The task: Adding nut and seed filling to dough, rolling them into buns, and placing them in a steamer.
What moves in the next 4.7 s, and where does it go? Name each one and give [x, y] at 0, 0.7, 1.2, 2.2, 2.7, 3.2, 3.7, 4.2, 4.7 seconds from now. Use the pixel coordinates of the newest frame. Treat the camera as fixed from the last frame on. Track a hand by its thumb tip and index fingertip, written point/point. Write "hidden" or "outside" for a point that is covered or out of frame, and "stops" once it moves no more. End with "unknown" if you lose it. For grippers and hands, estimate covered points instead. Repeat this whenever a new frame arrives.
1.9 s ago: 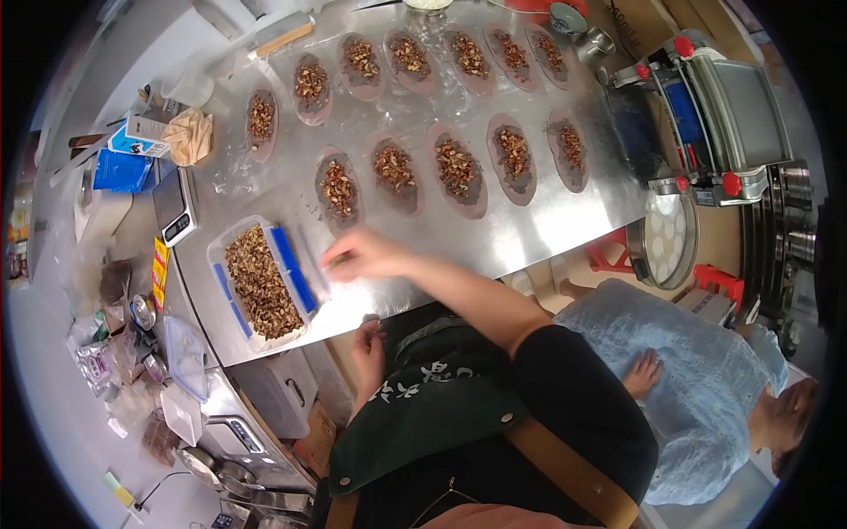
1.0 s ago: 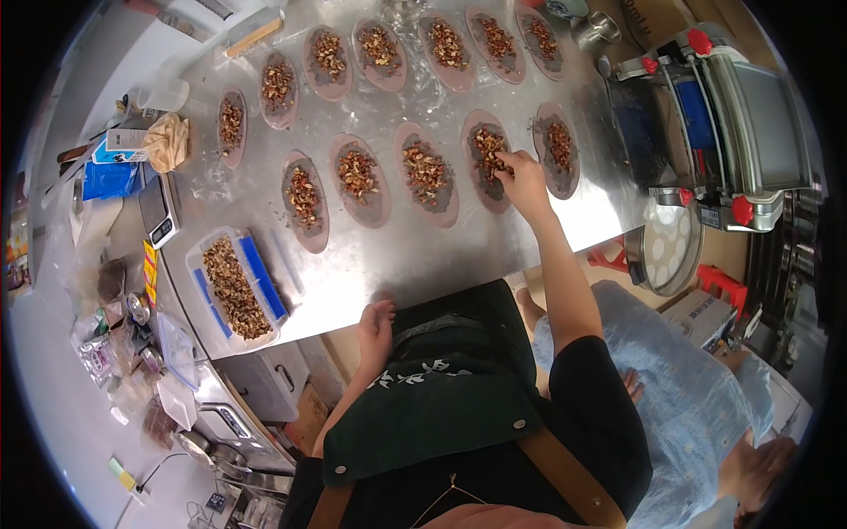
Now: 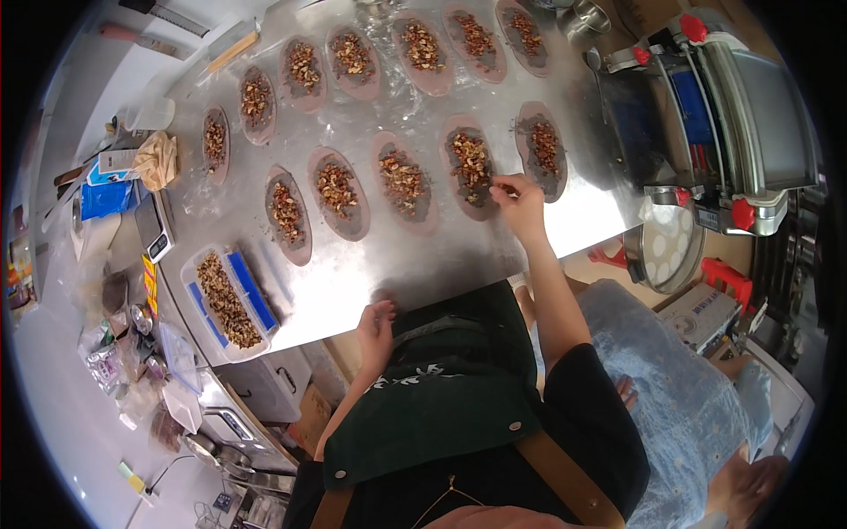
handful of chopped nuts: hidden hidden hidden hidden [247, 301] [277, 279] [561, 170] [554, 159] [540, 136]
left hand: [384, 315]/[388, 303] [391, 312]/[393, 302] [389, 312]/[393, 301] [308, 362]/[303, 357] [306, 365]/[302, 359] [331, 335]/[331, 329] [411, 285]/[414, 277] [442, 275]/[446, 266] [524, 160]/[524, 141]
right hand: [494, 191]/[497, 179] [554, 153]/[553, 136] [553, 152]/[553, 137] [264, 312]/[264, 307] [257, 311]/[257, 311] [278, 293]/[267, 282] [558, 172]/[560, 162] [549, 166]/[552, 150] [540, 141]/[538, 127]

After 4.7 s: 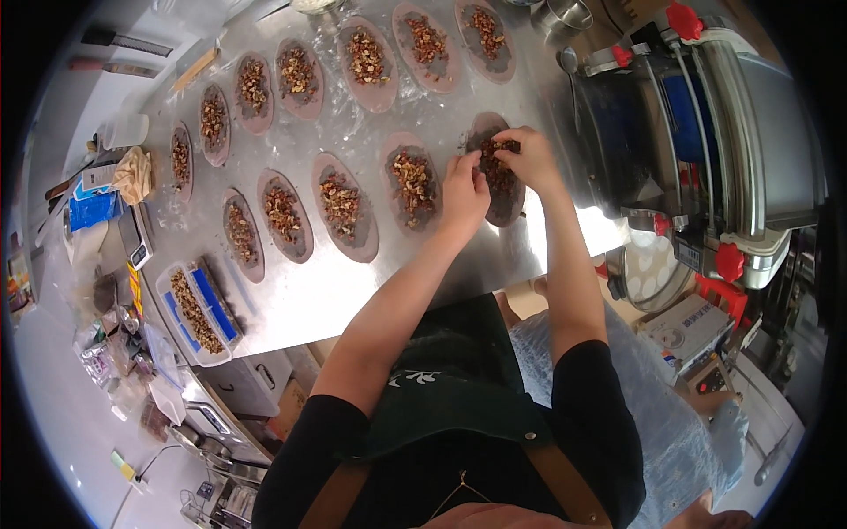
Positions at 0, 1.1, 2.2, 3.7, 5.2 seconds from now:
left hand: [479, 177]/[479, 155] [473, 164]/[479, 142] [464, 204]/[471, 184] [401, 282]/[404, 270] [289, 360]/[288, 354]
right hand: [500, 154]/[498, 138] [506, 160]/[503, 147] [591, 181]/[590, 180] [515, 180]/[516, 173] [219, 334]/[221, 332]

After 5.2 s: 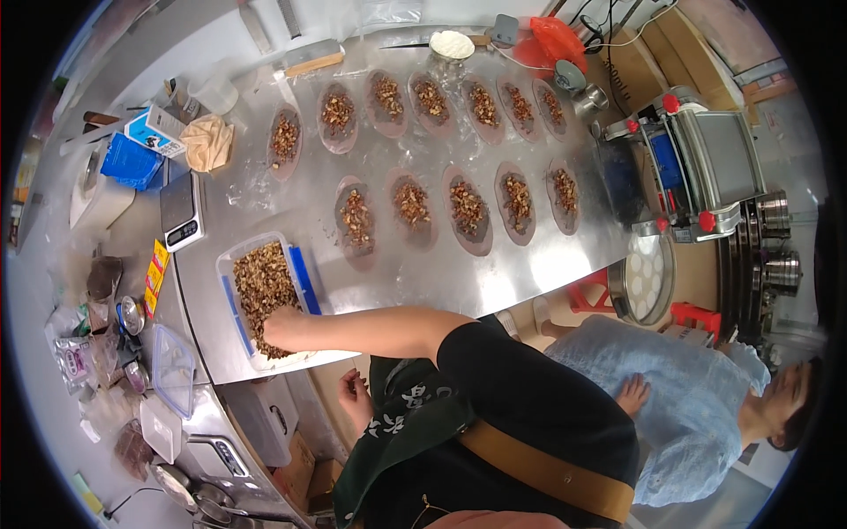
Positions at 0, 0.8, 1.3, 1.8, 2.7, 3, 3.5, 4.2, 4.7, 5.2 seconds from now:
handful of chopped nuts: [271, 329] [517, 107] [515, 103] hidden hidden hidden hidden hidden hidden hidden
handful of chopped nuts: hidden hidden hidden [266, 331] [502, 148] [517, 120] [514, 114] hidden hidden hidden
left hand: [355, 377]/[354, 371] [282, 321]/[272, 312] [273, 319]/[261, 310] [273, 326]/[266, 320] [509, 153]/[506, 141] [514, 126]/[511, 113] [500, 121]/[504, 105] [504, 129]/[505, 121] [502, 162]/[503, 154] [376, 372]/[374, 369]
right hand: [282, 338]/[283, 337] [517, 111]/[515, 107] [519, 108]/[513, 97] [530, 107]/[528, 97] [515, 141]/[499, 138] [530, 121]/[521, 116] [530, 121]/[522, 115] [536, 119]/[533, 112] [536, 110]/[532, 105] [297, 365]/[297, 360]

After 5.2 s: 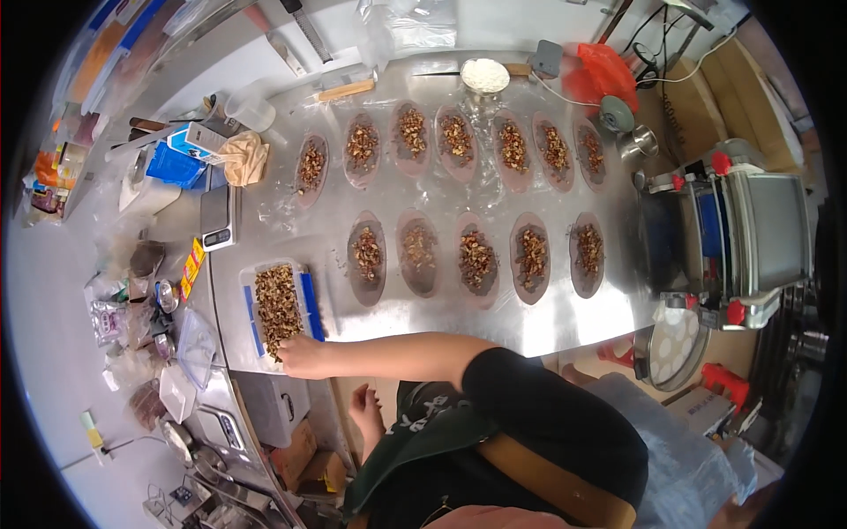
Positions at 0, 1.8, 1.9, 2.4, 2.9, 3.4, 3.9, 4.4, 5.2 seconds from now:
handful of chopped nuts: [282, 352] [591, 152] [587, 150] [590, 150] [593, 153] hidden hidden hidden hidden
handful of chopped nuts: hidden hidden hidden hidden hidden hidden hidden [286, 324] [601, 182]
left hand: [368, 391]/[368, 387] [573, 195]/[571, 175] [575, 184]/[572, 161] [578, 166]/[580, 140] [584, 169]/[586, 140] [529, 276]/[536, 258] [374, 408]/[371, 398] [362, 418]/[361, 410] [433, 375]/[436, 370]
right hand: [295, 371]/[295, 366] [583, 153]/[584, 147] [582, 152]/[583, 145] [598, 166]/[596, 146] [605, 166]/[600, 149] [507, 206]/[504, 202] [298, 323]/[298, 321] [293, 329]/[294, 330] [594, 181]/[595, 176]

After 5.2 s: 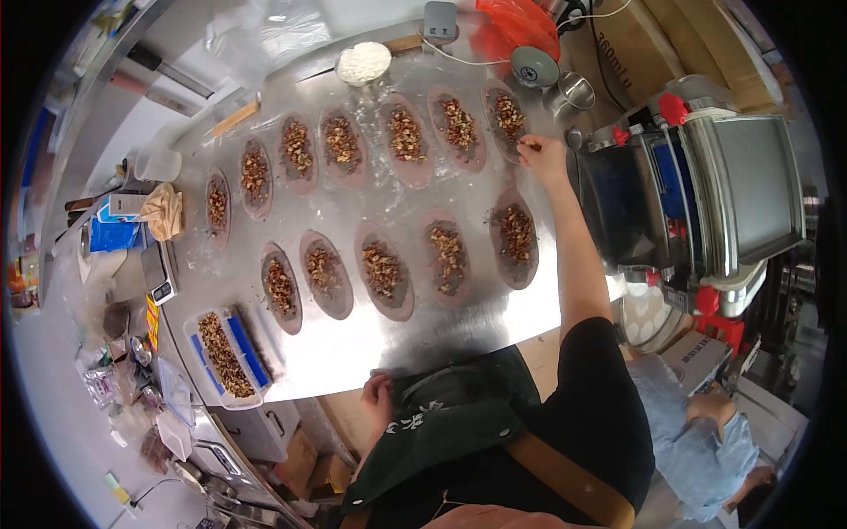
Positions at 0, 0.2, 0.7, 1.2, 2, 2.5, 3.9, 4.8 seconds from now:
handful of chopped nuts: [524, 147] [518, 135] [517, 126] hidden hidden hidden hidden hidden
pinch of chopped nuts: hidden hidden hidden hidden hidden hidden [234, 354] [431, 253]
left hand: [382, 384]/[384, 378] [386, 383]/[388, 377] [392, 379]/[395, 374] [394, 380]/[396, 374] [394, 382]/[397, 378] [396, 381]/[398, 376] [235, 352]/[233, 349] [432, 253]/[430, 246]
right hand: [514, 148]/[516, 142] [511, 136]/[514, 129] [515, 124]/[513, 117] [515, 110]/[516, 103] [504, 94]/[503, 91] [528, 101]/[523, 93] [373, 379]/[376, 376] [475, 367]/[476, 362]

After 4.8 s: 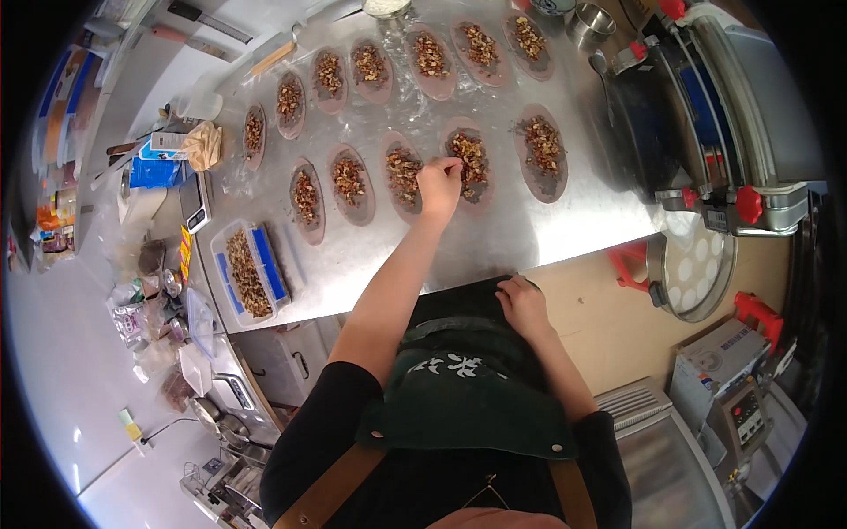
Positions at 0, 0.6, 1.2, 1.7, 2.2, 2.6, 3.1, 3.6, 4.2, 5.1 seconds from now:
pinch of chopped nuts: [455, 167] [467, 181] hidden hidden hidden hidden hidden hidden hidden hidden
left hand: [456, 166]/[454, 160] [470, 187]/[468, 178] [517, 200]/[520, 190] [520, 191]/[524, 177] [520, 185]/[524, 166] [518, 190]/[524, 165] [269, 296]/[268, 293] [280, 284]/[277, 278] [274, 275]/[275, 275] [271, 280]/[269, 279]
right hand: [499, 293]/[501, 287] [510, 278]/[510, 269] [529, 204]/[528, 197] [547, 167]/[547, 160] [559, 188]/[560, 185] [550, 194]/[550, 190] [460, 233]/[459, 229] [399, 263]/[396, 262] [422, 254]/[420, 252] [441, 254]/[440, 253]

